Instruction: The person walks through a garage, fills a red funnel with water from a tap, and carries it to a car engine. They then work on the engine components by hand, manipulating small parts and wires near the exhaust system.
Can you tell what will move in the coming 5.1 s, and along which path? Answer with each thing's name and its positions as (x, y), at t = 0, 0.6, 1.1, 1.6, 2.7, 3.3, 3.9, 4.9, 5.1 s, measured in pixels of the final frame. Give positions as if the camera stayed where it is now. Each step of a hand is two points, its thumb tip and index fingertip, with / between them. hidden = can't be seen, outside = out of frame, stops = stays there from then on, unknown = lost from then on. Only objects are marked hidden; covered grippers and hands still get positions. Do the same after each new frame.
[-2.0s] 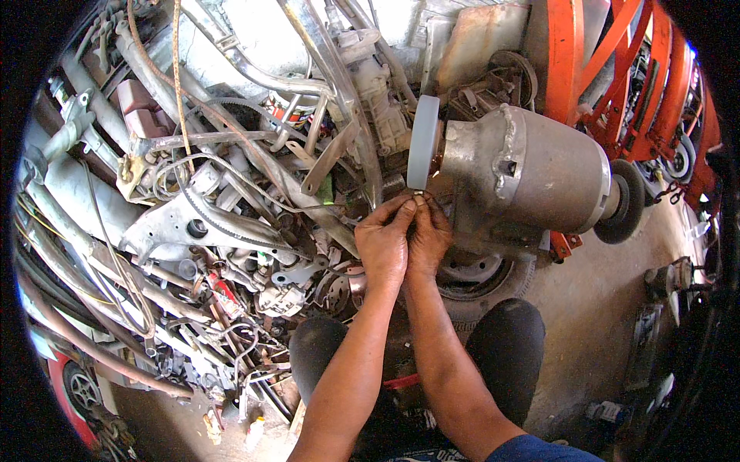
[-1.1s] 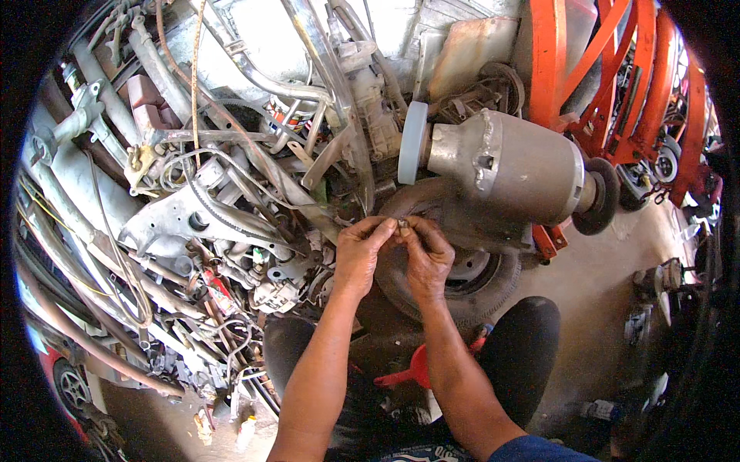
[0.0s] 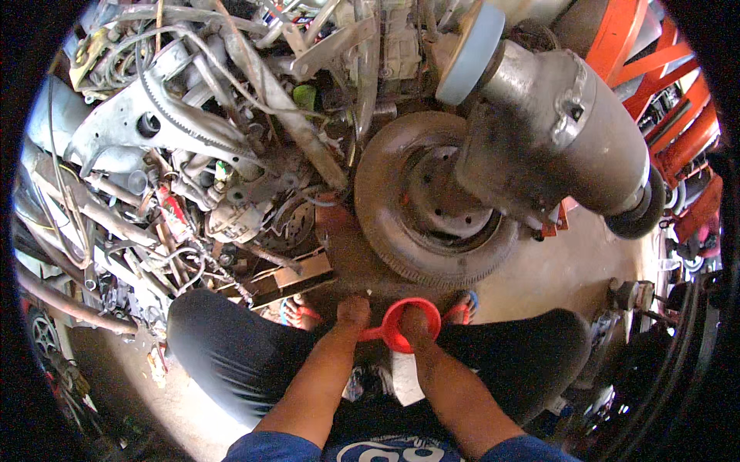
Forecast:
small metal bushing: hidden hidden hidden (403, 191) (368, 198) (379, 189) hidden (377, 194) (376, 197)
brass-colored metal bracket with holes: hidden (350, 233) (257, 178) (341, 170) (343, 162) (342, 199) (374, 214) (367, 186) (365, 190)
left hand: (366, 309)/(364, 307) (355, 240)/(346, 226) (253, 171)/(260, 163) (341, 172)/(345, 158) (352, 192)/(342, 147) (369, 217)/(357, 170) (350, 186)/(369, 174) (354, 205)/(365, 157) (351, 208)/(364, 160)
right hand: (400, 324)/(403, 322) (400, 308)/(404, 306) (402, 250)/(402, 227) (411, 199)/(409, 181) (383, 212)/(386, 190) (388, 201)/(403, 185) (393, 202)/(402, 183) (383, 215)/(396, 188) (382, 221)/(390, 191)

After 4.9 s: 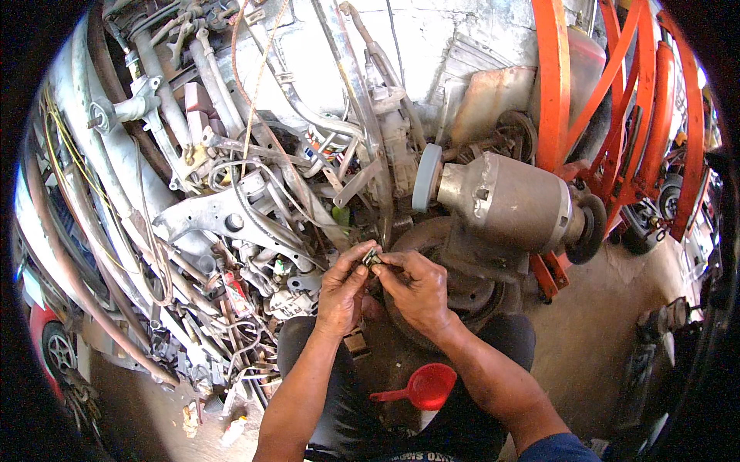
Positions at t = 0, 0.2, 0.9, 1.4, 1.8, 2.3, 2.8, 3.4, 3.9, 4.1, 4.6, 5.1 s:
small metal bushing: (375, 260) (374, 262) hidden hidden hidden (379, 263) (377, 270) (354, 294) hidden hidden hidden hidden
brass-colored metal bracket with holes: (370, 258) (369, 259) (371, 263) (372, 266) (372, 267) (375, 259) (360, 270) (344, 275) (402, 297) (408, 307) (421, 328) (414, 319)
left hand: (365, 267)/(369, 245) (363, 268)/(369, 246) (374, 279)/(366, 251) (374, 276)/(368, 254) (374, 278)/(370, 255) (370, 270)/(370, 254) (348, 259)/(358, 253) (334, 257)/(349, 256) (408, 312)/(400, 295) (435, 317)/(432, 300) (425, 328)/(418, 320) (393, 449)/(427, 419)
right hand: (378, 270)/(383, 256) (378, 272)/(381, 258) (383, 266)/(378, 256) (391, 262)/(379, 256) (391, 262)/(382, 259) (383, 267)/(380, 260) (382, 274)/(381, 268) (360, 300)/(362, 290) (426, 284)/(428, 275) (413, 298)/(416, 284) (440, 297)/(444, 284) (443, 308)/(440, 291)

